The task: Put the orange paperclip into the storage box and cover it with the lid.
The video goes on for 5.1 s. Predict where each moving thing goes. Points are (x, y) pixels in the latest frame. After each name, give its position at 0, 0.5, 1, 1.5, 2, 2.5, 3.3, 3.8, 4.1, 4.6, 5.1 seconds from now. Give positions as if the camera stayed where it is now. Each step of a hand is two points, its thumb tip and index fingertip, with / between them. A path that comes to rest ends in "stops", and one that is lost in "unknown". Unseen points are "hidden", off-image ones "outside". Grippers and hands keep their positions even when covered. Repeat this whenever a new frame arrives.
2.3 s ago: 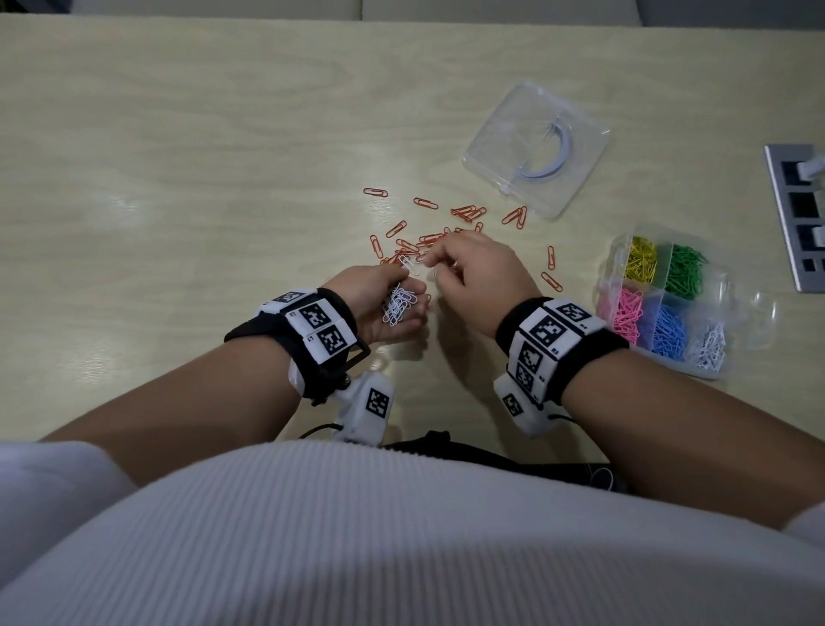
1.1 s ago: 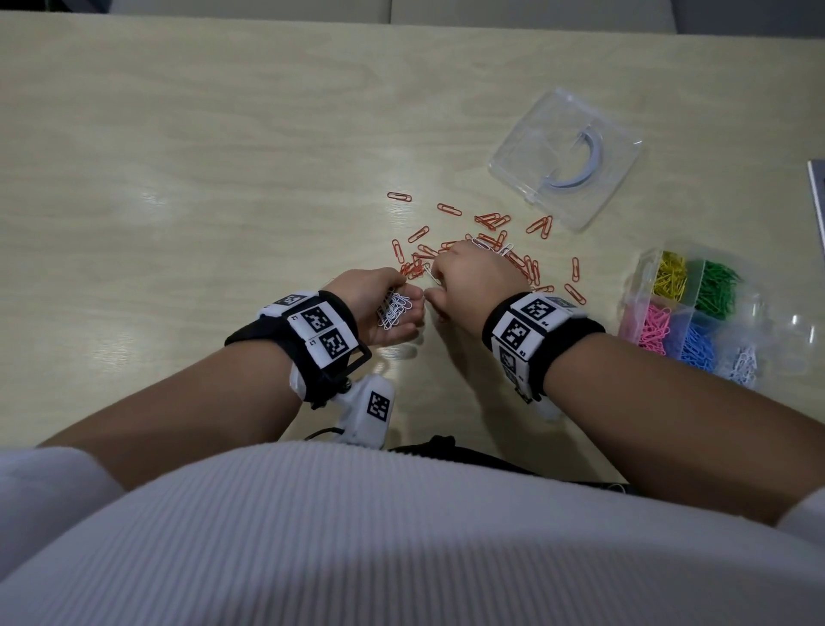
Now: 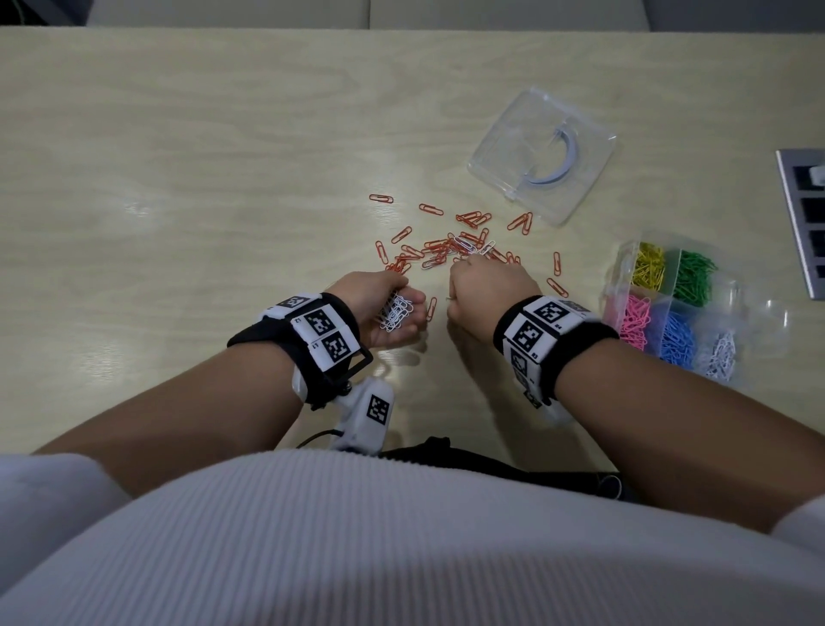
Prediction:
bunch of white paperclips: (396, 311) (422, 315) (424, 312) (415, 309) (413, 308) (421, 306) (429, 306) (425, 307) stops
left hand: (402, 280)/(423, 300) (428, 283)/(447, 300) (433, 281)/(452, 300) (423, 278)/(444, 296) (418, 279)/(438, 297) (426, 273)/(448, 292) (440, 279)/(455, 297) (426, 276)/(450, 297) (431, 275)/(452, 294) (424, 276)/(446, 294) (435, 283)/(445, 292)
right hand: (450, 295)/(452, 282) (511, 283)/(485, 280) (467, 279)/(487, 269) (477, 276)/(468, 282) (472, 266)/(469, 264) (487, 277)/(484, 272) (450, 282)/(444, 284) (470, 291)/(471, 290) (468, 263)/(455, 257) (481, 270)/(477, 265) (436, 289)/(434, 290)

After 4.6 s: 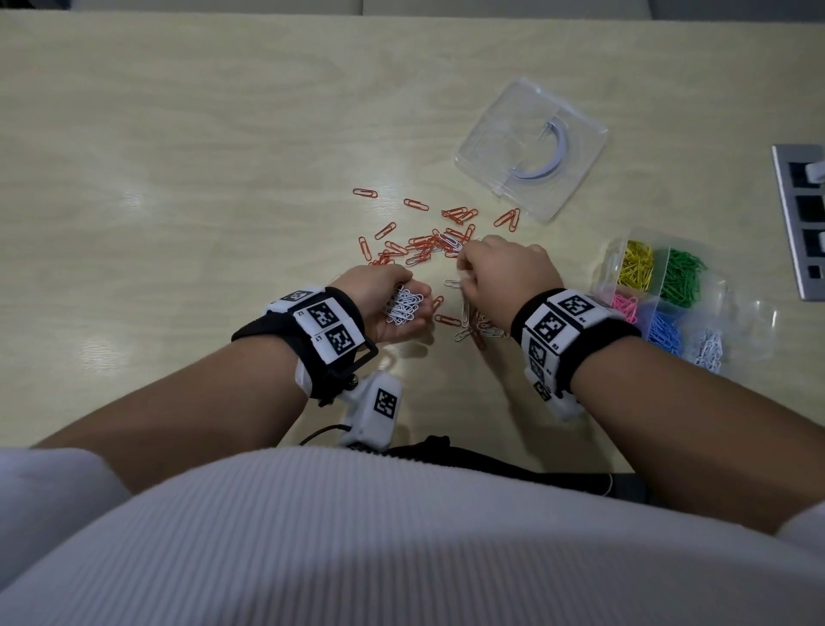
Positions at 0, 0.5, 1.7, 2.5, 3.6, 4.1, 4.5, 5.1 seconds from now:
bunch of white paperclips: (404, 305) (405, 307) (385, 304) (360, 303) (362, 302) (404, 295) (408, 302) (418, 293)
left hand: (407, 274)/(428, 293) (418, 281)/(428, 290) (388, 272)/(410, 291) (366, 274)/(382, 288) (364, 273)/(384, 289) (408, 267)/(427, 282) (410, 271)/(432, 290) (429, 268)/(444, 273)
right hand: (465, 268)/(462, 262) (417, 288)/(416, 289) (437, 264)/(435, 264) (435, 253)/(431, 250) (416, 279)/(420, 278) (421, 247)/(421, 254) (466, 245)/(477, 222) (421, 272)/(420, 267)

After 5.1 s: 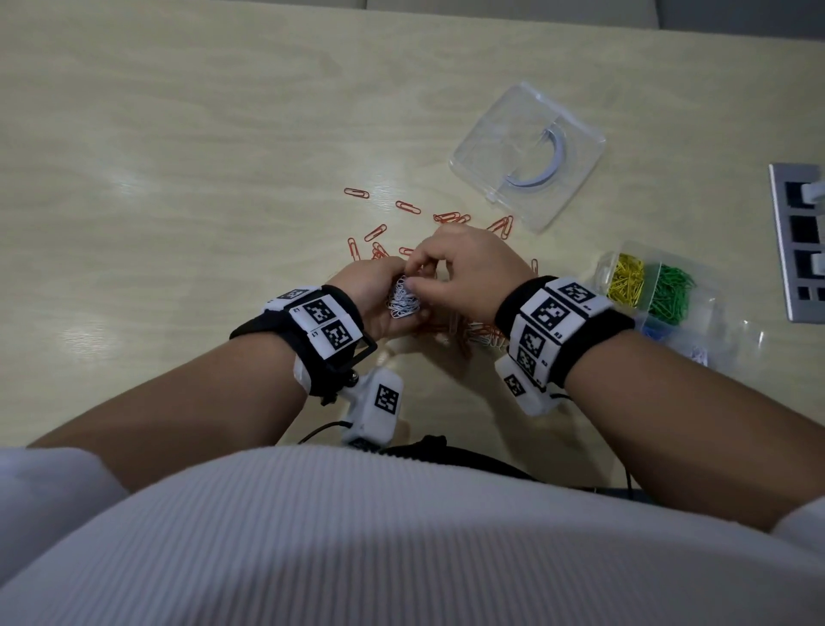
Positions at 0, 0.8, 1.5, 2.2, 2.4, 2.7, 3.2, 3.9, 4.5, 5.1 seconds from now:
bunch of white paperclips: (405, 298) (390, 304) (403, 304) (401, 320) (413, 329) (410, 332) (407, 333) (415, 331) (429, 331) (415, 327)
left hand: (417, 274)/(432, 279) (396, 272)/(416, 290) (410, 279)/(425, 295) (403, 291)/(426, 313) (425, 307)/(439, 320) (415, 302)/(437, 320) (411, 306)/(433, 322) (424, 304)/(445, 323) (445, 304)/(464, 318) (422, 305)/(441, 317)
right hand: (408, 278)/(408, 272) (456, 279)/(461, 277) (418, 286)/(424, 290) (455, 299)/(453, 302) (424, 312)/(419, 314) (455, 336)/(457, 331) (454, 341)/(459, 324) (480, 290)/(492, 277) (438, 313)/(435, 308) (481, 292)/(482, 283)

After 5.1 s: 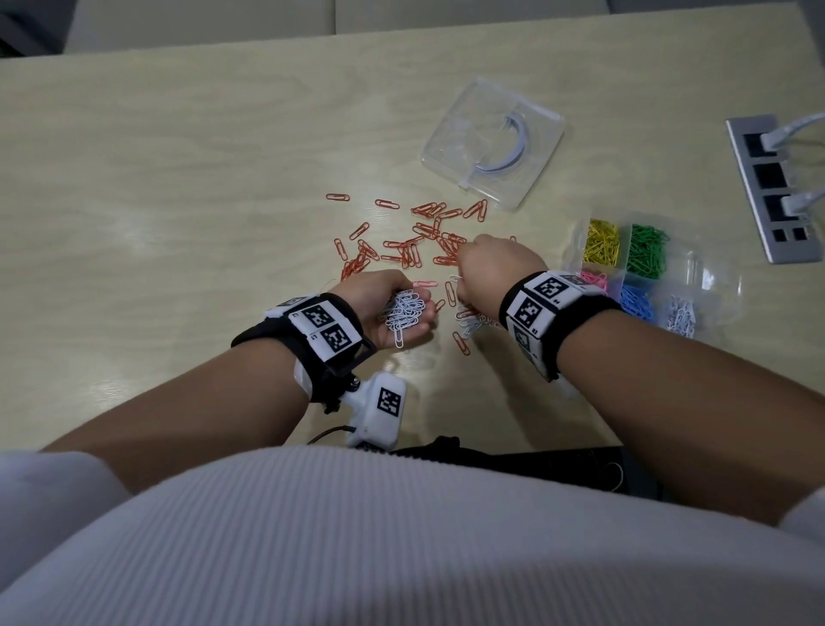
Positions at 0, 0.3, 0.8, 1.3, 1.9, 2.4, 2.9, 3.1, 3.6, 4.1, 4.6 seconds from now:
bunch of white paperclips: (405, 311) (413, 312) (423, 312) (424, 314) (428, 315) (424, 314) (420, 315) (425, 315) stops
left hand: (409, 290)/(427, 297) (424, 289)/(444, 299) (431, 294)/(448, 298) (431, 295)/(452, 303) (439, 295)/(459, 304) (431, 295)/(451, 301) (425, 292)/(448, 303) (433, 297)/(450, 307) (433, 292)/(455, 300) stops
right hand: (464, 272)/(465, 265) (417, 294)/(422, 296) (505, 273)/(485, 273) (479, 274)/(472, 269) (444, 297)/(441, 299) (488, 305)/(479, 302) (474, 305)/(475, 292) (444, 302)/(448, 301) (484, 321)/(509, 297) (495, 310)/(503, 305) (508, 296)/(508, 297)

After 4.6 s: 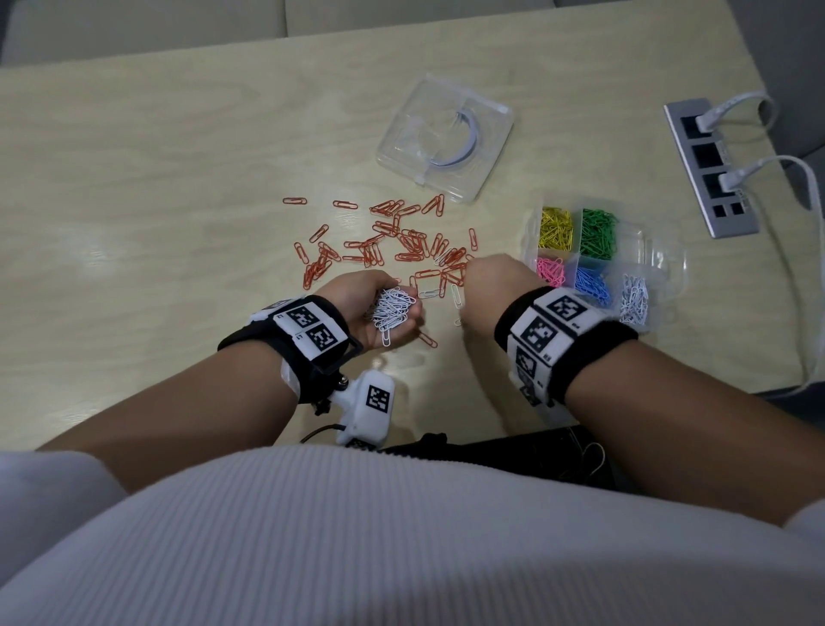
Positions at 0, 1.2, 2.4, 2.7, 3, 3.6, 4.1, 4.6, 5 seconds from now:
bunch of white paperclips: (392, 310) (357, 315) (377, 312) (376, 312) (378, 311) (367, 307) (364, 302) (393, 295) (505, 263)
left hand: (397, 288)/(414, 294) (357, 294)/(377, 300) (381, 294)/(398, 298) (381, 292)/(398, 298) (381, 291)/(399, 298) (369, 288)/(385, 290) (369, 280)/(384, 285) (404, 272)/(419, 277) (521, 240)/(546, 247)
right hand: (469, 287)/(469, 288) (429, 299)/(431, 288) (435, 252)/(418, 251) (474, 277)/(481, 283) (457, 299)/(465, 299) (446, 239)/(451, 234) (447, 254)/(449, 245) (403, 281)/(403, 280) (603, 195)/(593, 202)

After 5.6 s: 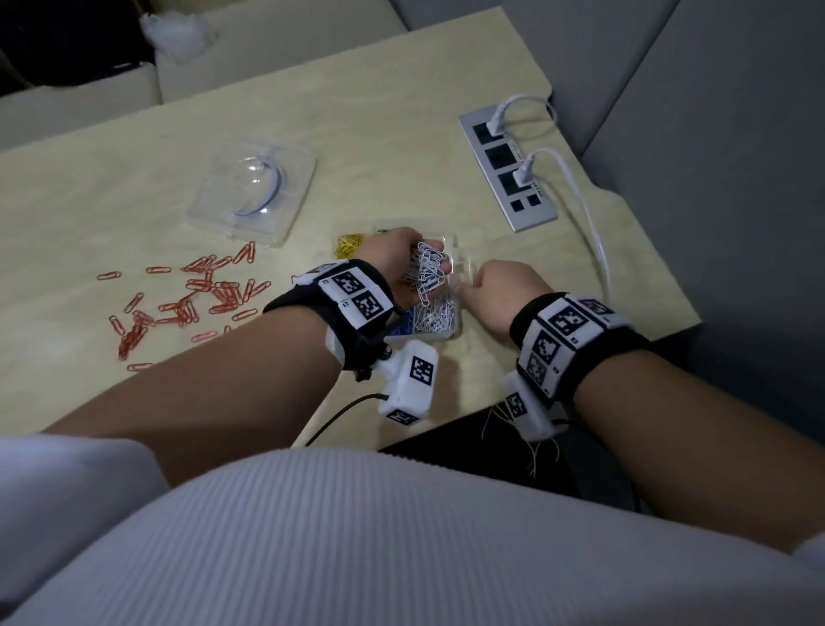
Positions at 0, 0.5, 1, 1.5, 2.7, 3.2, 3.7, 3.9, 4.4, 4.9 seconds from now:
bunch of white paperclips: (428, 268) (435, 306) (433, 299) stops
pile of orange paperclips: (196, 296) (196, 296) (196, 296) (196, 296) (196, 296) (196, 296) (196, 296) (206, 304) (168, 319) (141, 335)
left hand: (417, 243)/(438, 250) (432, 241)/(445, 258) (428, 244)/(449, 251) (431, 277)/(432, 228) (143, 325)/(144, 330) (222, 292)/(231, 297) (190, 291)/(197, 298) (110, 315)/(114, 310) (115, 291)/(146, 309) (124, 308)/(146, 310)
right hand: (457, 280)/(480, 299) (503, 255)/(504, 262) (480, 262)/(477, 264) (467, 241)/(462, 220) (189, 329)/(200, 325) (254, 279)/(266, 275) (272, 278)/(276, 275) (248, 333)/(264, 296) (175, 316)/(167, 297) (107, 322)/(101, 320)

